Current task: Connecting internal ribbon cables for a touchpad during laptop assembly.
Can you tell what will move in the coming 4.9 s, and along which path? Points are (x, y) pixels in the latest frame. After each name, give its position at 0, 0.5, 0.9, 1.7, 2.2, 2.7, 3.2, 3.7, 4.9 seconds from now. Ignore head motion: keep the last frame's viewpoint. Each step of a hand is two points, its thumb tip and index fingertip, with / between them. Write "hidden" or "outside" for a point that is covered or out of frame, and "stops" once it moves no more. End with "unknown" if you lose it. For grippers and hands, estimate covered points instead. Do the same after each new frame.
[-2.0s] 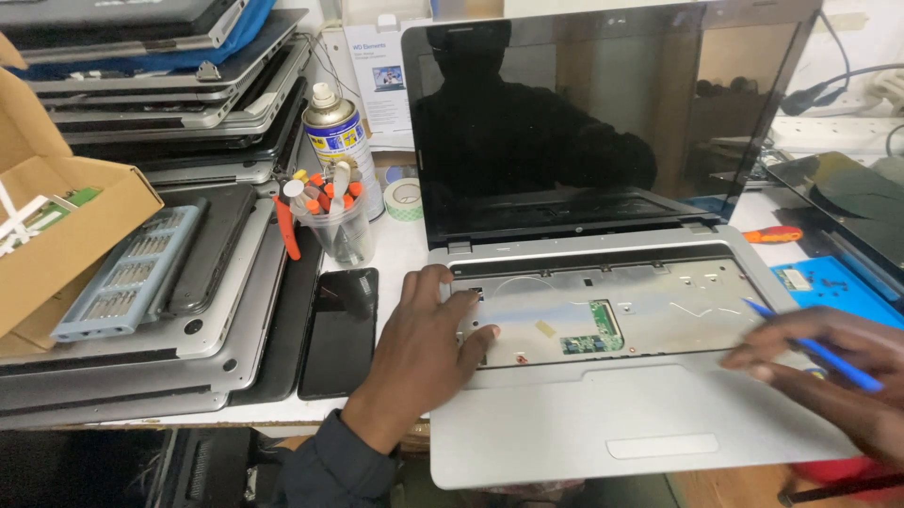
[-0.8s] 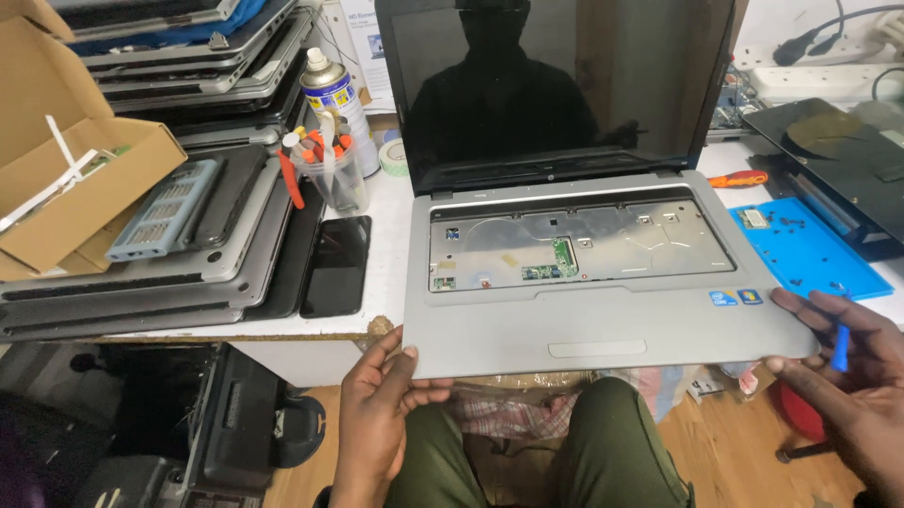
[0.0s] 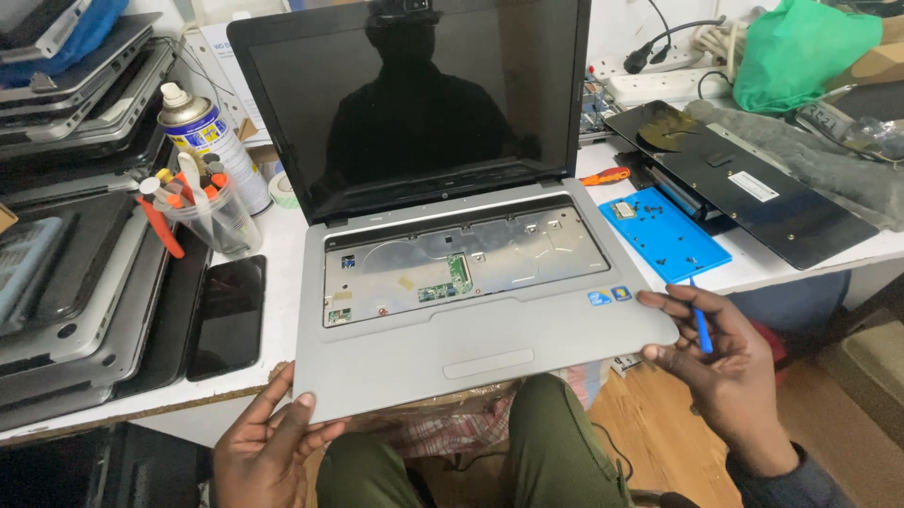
blue plastic pry tool: (702, 325) (617, 239) (527, 205) (603, 194) (600, 185) (602, 184) (603, 180) (602, 180) (622, 204)
left hand: (306, 401)/(290, 370) (309, 304)/(301, 278) (389, 241)/(398, 219) (323, 235)/(307, 232) (338, 234)/(295, 251) (335, 235)/(288, 254) (323, 236)/(310, 254) (309, 244)/(313, 249) (307, 288)/(306, 282)
right hand: (648, 355)/(667, 296) (594, 261)/(580, 226) (516, 216)/(499, 200) (586, 205)/(577, 191) (573, 195)/(581, 186) (567, 197)/(578, 185) (582, 192)/(580, 187) (578, 196)/(576, 190) (595, 222)/(593, 209)

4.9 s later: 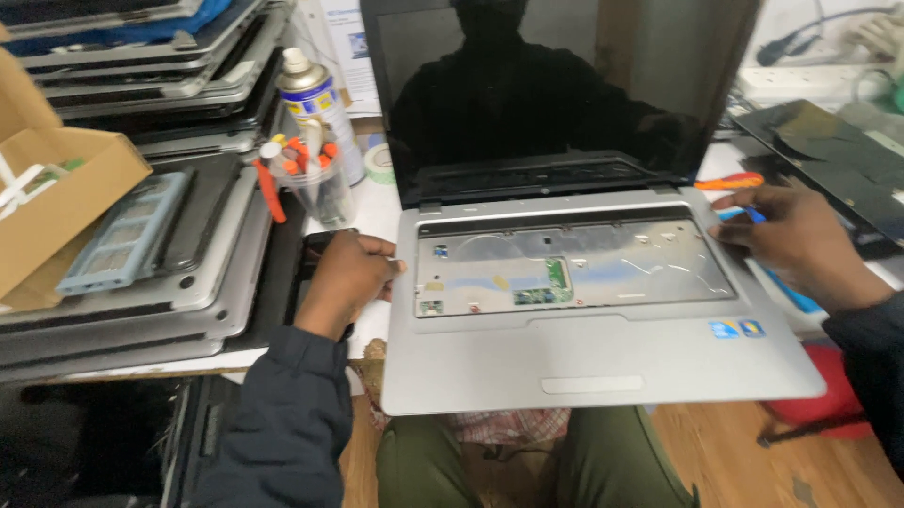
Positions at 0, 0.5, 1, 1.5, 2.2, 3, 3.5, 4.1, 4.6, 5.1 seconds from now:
blue plastic pry tool: (751, 214) (765, 258) (825, 345) (839, 367) (654, 376) (678, 358) (826, 350) (830, 365) outside (639, 280)
left hand: (397, 266)/(395, 260) (395, 297)/(387, 283) (397, 358)/(389, 328) (424, 380)/(375, 338) (576, 418)/(582, 396) (485, 398)/(516, 349) (379, 408)/(370, 352) (402, 373)/(402, 392) (406, 400)/(383, 380) (508, 326)/(517, 315)
right hand: (714, 231)/(712, 216) (723, 271)/(724, 245) (772, 340)/(774, 307) (771, 365)/(802, 321) (639, 403)/(624, 391) (670, 397)/(646, 361) (768, 410)/(776, 324) (763, 374)/(790, 323) (837, 333)/(835, 306) (628, 283)/(619, 270)

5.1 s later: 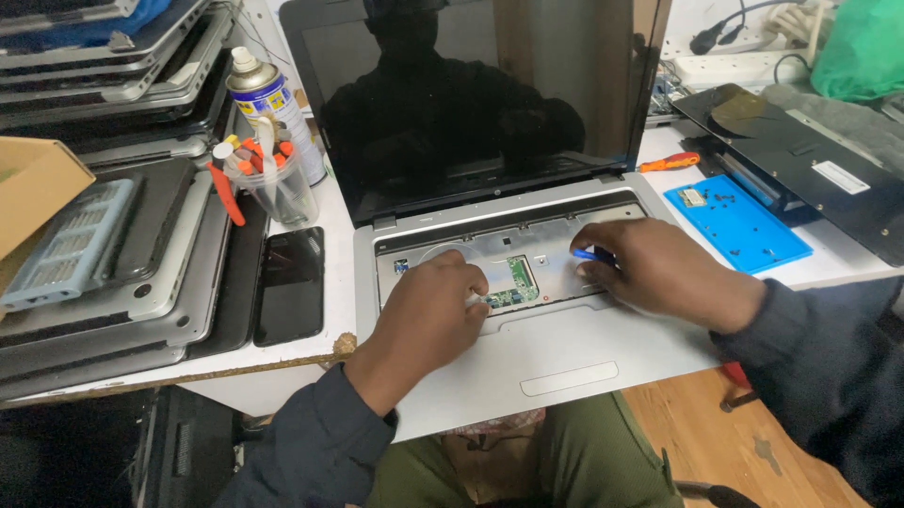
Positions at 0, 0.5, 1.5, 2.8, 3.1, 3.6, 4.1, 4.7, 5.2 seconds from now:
blue plastic pry tool: (593, 255) (600, 259) (615, 265) stops
right hand: (584, 258)/(576, 248) (547, 287)/(536, 281) (505, 300)/(513, 298) (500, 302)/(504, 300) (501, 302)/(506, 300) (506, 302)/(508, 294) (507, 301)/(509, 291) (509, 296)/(508, 289) (516, 311)/(504, 307)

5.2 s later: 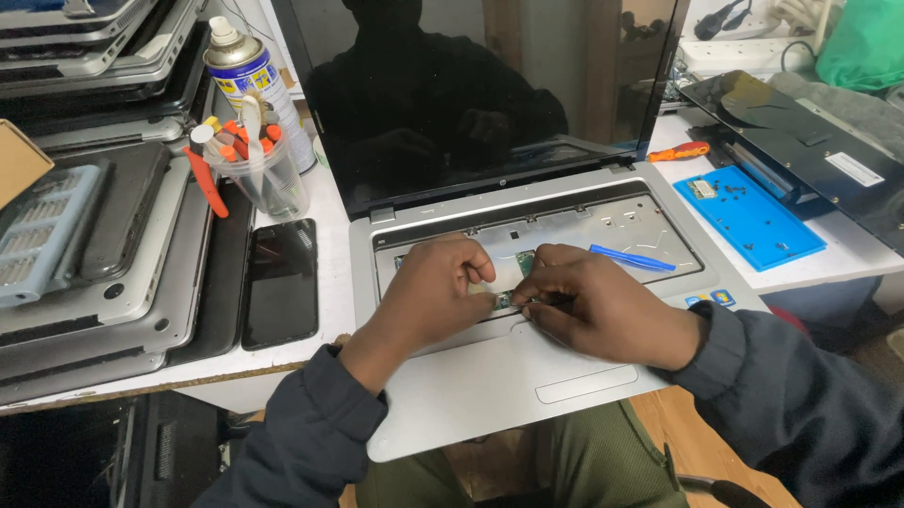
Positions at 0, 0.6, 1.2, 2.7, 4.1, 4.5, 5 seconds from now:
small white ribbon cable: (494, 295) (496, 294) (492, 291) (490, 291) (501, 284) (513, 287) (520, 284)
left hand: (485, 298)/(492, 285) (493, 297)/(493, 285) (487, 301)/(493, 287) (478, 298)/(498, 288) (490, 291)/(506, 279) (513, 291)/(517, 290) (513, 286)/(518, 285)
right hand: (530, 310)/(516, 306) (529, 312)/(509, 307) (530, 311)/(510, 306) (527, 314)/(509, 308) (533, 294)/(531, 294) (537, 293)/(550, 295) (545, 286)/(537, 286)

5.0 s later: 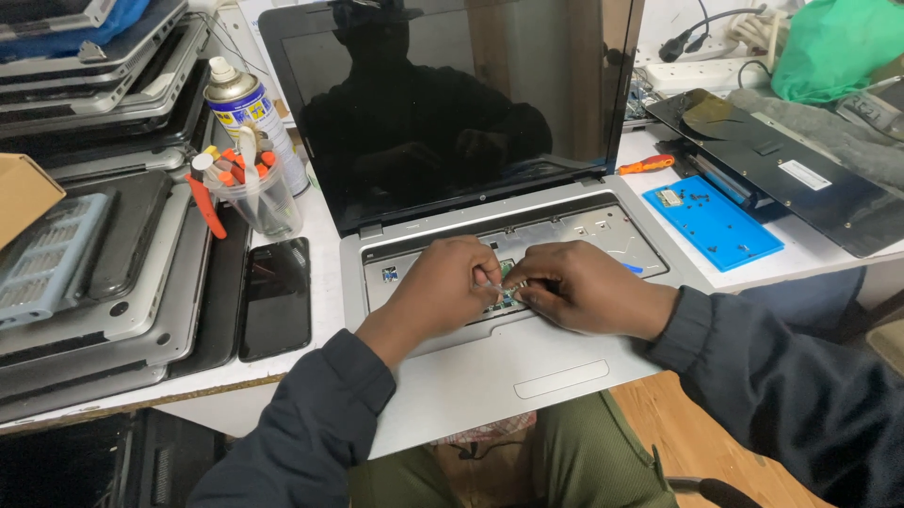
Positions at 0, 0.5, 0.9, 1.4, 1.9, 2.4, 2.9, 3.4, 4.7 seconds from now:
left hand: (491, 290)/(495, 289) (493, 293)/(495, 284) (493, 292)/(495, 283) (502, 294)/(495, 296) (480, 291)/(492, 290) (477, 297)/(491, 293) (477, 297)/(490, 293) (480, 299)/(494, 291) (398, 294)/(433, 267)
right hand: (519, 289)/(513, 289) (522, 299)/(515, 296) (526, 299)/(523, 297) (529, 302)/(524, 300) (526, 300)/(513, 299) (532, 315)/(508, 302) (536, 310)/(520, 294) (527, 318)/(511, 306) (635, 367)/(609, 338)

